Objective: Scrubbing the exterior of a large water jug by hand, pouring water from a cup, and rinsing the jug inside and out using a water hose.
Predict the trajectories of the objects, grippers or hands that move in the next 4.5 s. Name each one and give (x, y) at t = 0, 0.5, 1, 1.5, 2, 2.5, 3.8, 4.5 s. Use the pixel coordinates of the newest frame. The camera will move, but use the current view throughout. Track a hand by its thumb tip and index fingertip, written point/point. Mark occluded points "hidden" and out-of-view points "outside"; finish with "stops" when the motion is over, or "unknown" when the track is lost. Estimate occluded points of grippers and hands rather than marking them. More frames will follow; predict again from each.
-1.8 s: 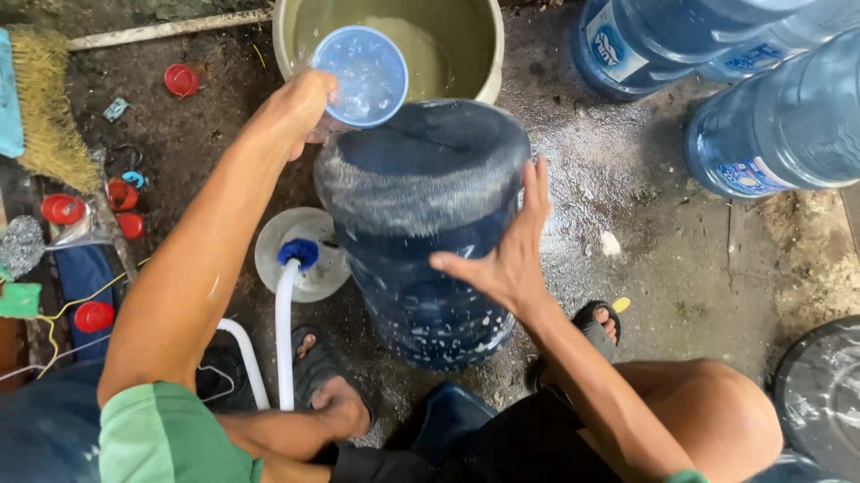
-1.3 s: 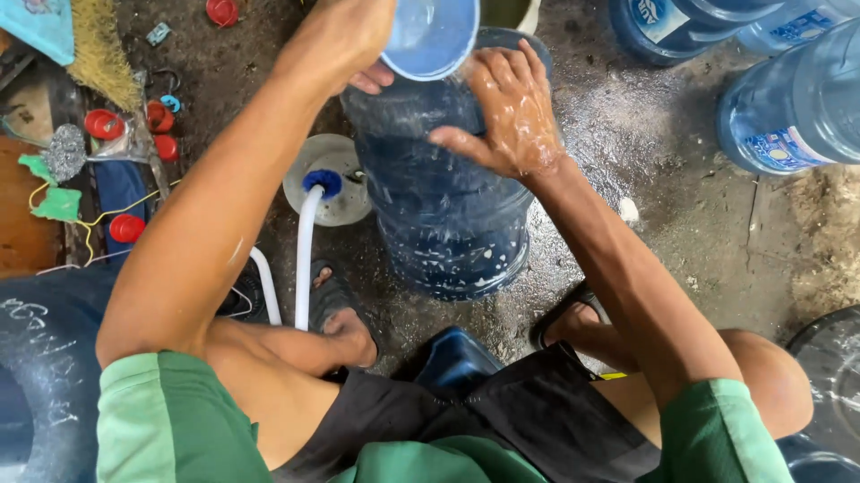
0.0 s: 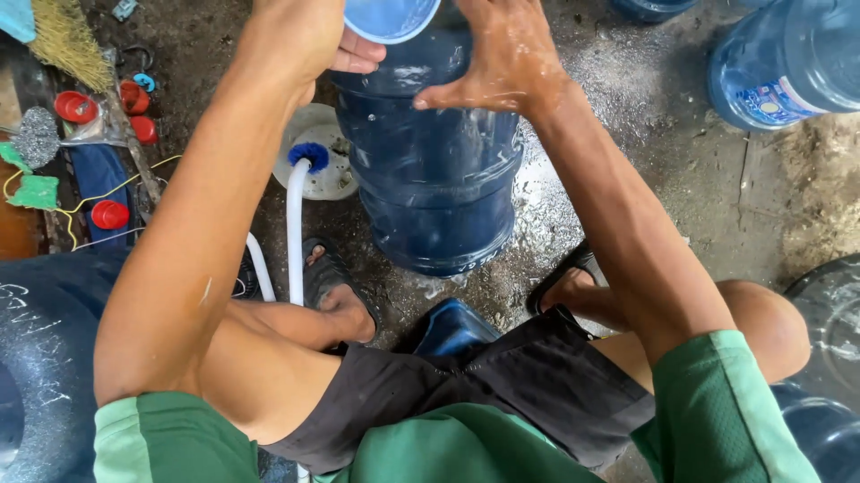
large dark blue water jug with white handwriting: (433, 145) (439, 153) (436, 144) (446, 93) (454, 70) hidden (457, 120) (441, 132)
light blue plastic cup: (390, 16) (361, 1) outside outside outside outside outside (315, 16)
right hand: (408, 105)/(421, 11) (381, 113)/(422, 50) (398, 123)/(436, 21) (449, 111)/(487, 27) (434, 92)/(466, 2) unknown

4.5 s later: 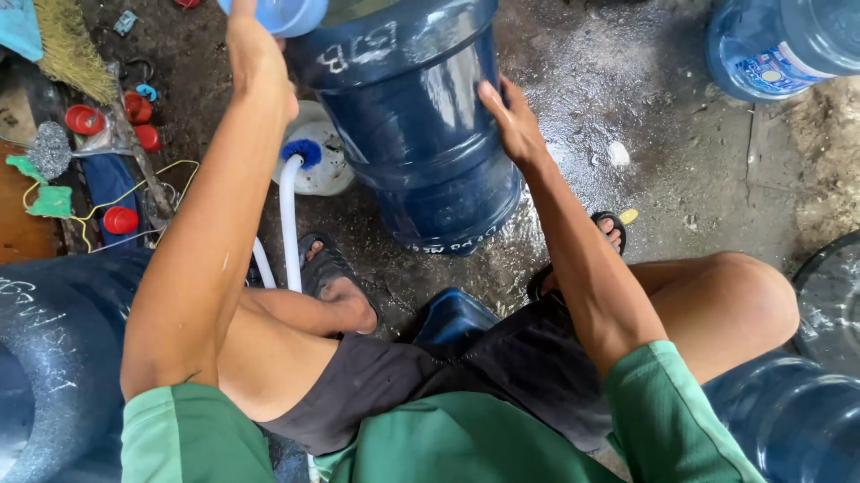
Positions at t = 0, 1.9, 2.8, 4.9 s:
large dark blue water jug with white handwriting: (419, 121) (406, 119) (414, 89) (416, 105)
light blue plastic cup: (285, 13) hidden outside hidden
right hand: (485, 85)/(501, 66) (461, 49)/(496, 11) outside (399, 79)/outside

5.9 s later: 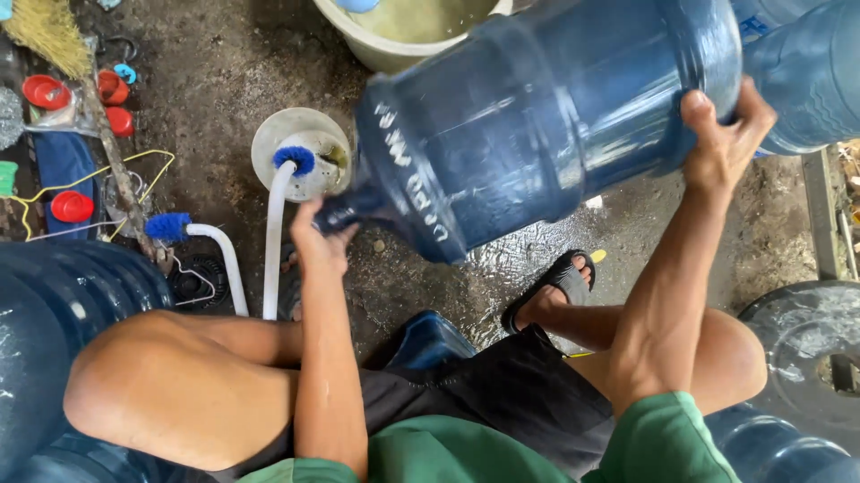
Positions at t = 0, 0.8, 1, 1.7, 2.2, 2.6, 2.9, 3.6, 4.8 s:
large dark blue water jug with white handwriting: (537, 121) (470, 168) (472, 170) (475, 171) (477, 174) (477, 175) (481, 170) (435, 191) (436, 175)
long white-handled brush with blue bristles: (274, 239) (274, 239) (274, 239) (280, 239) (265, 188) (227, 276) (214, 279) (263, 287) (238, 289)
left hand: (316, 197)/(326, 192) (542, 123)/(521, 88) (565, 148)/(547, 103) (291, 219)/(276, 217) (277, 190)/(259, 190) (285, 181)/(273, 161) (290, 176)/(281, 165) (296, 185)/(286, 167) (281, 167)/(277, 155)
right hand: (693, 104)/(696, 114) (587, 147)/(580, 131) (590, 134)/(572, 87) (468, 161)/(491, 117) (472, 163)/(501, 120) (472, 165)/(492, 120) (475, 163)/(501, 119) (471, 161)/(482, 126) (461, 152)/(495, 100)

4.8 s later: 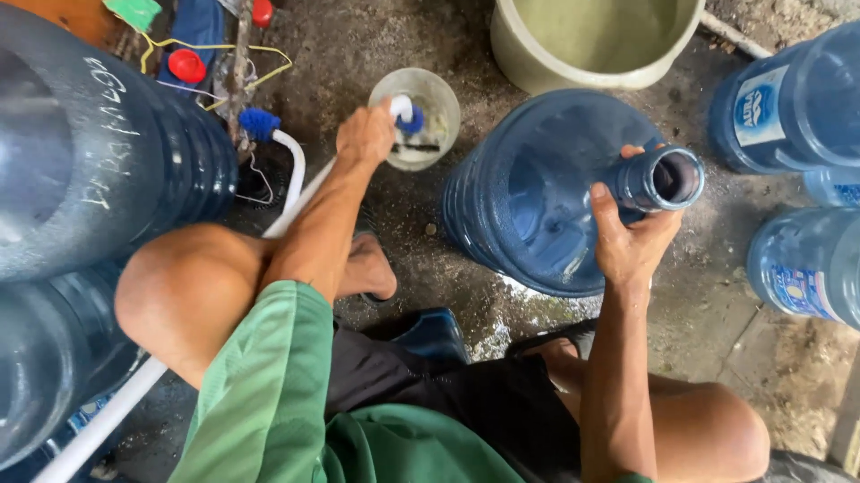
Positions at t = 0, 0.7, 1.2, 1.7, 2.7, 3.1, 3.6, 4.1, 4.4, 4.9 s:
large dark blue water jug with white handwriting: (558, 192) (561, 191) (609, 192) (623, 216) (638, 237) (615, 242) (604, 246) (598, 249) (592, 251) (604, 260)
long white-handled brush with blue bristles: (298, 208) (283, 199) (431, 5) (520, 50) (793, 188) (847, 202) (651, 186) (470, 172) (539, 102) (648, 34)
left hand: (393, 118)/(393, 106) (392, 118)/(393, 112) (409, 30)/outside unknown
right hand: (594, 182)/(653, 149) (598, 185)/(652, 152) (635, 171)/(685, 149) (644, 181)/(691, 157) (647, 190)/(674, 171) (630, 188)/(653, 180) (624, 181)/(641, 177) (630, 200)/(657, 188) (616, 210)/(645, 196) (620, 228)/(673, 179)

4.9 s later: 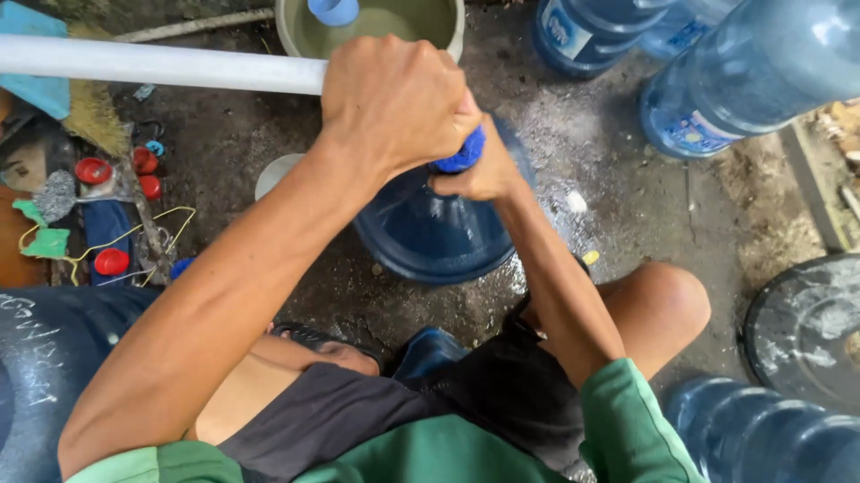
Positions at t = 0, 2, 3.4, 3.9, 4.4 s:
large dark blue water jug with white handwriting: (441, 208) (432, 212) (411, 217) stops
long white-handled brush with blue bristles: (222, 70) hidden (148, 130) hidden hidden
right hand: (435, 179)/(439, 124) (392, 173)/(419, 88) (395, 179)/(413, 143) (398, 175)/(405, 117) (400, 170)/(410, 96)

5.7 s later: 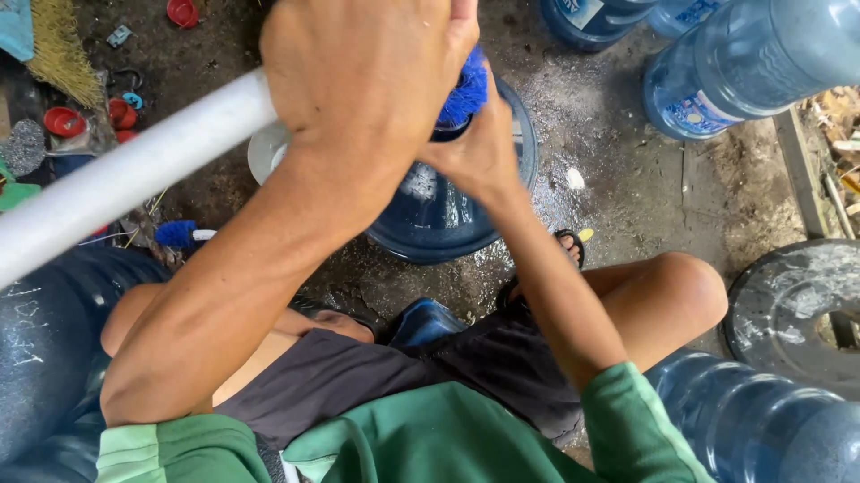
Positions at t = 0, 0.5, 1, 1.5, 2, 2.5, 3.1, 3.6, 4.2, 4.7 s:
large dark blue water jug with white handwriting: (446, 188) (446, 192) (483, 207) (471, 215) (442, 150) (440, 161) (476, 132) (446, 134) (448, 160) (486, 109)
long white-handled brush with blue bristles: (202, 131) (211, 194) (277, 199) (237, 251) (232, 248) (410, 157) (359, 200) (310, 353) (405, 274) (393, 312)
left hand: outside/(417, 4) (431, 38)/(415, 93) (478, 37)/(474, 94) (466, 87)/(481, 99) (432, 84)/(436, 101) (414, 171)/(374, 154) (504, 151)/(456, 109) (465, 186)/(387, 139) (432, 259)/(400, 229) (440, 191)/(406, 178)
right hand: (395, 133)/(446, 60) (411, 138)/(434, 117) (453, 124)/(471, 109) (440, 106)/(452, 87) (437, 101)/(443, 79) (391, 170)/(410, 121) (464, 126)/(466, 113) (388, 189)/(378, 162) (422, 237)/(398, 247) (425, 174)/(425, 181)

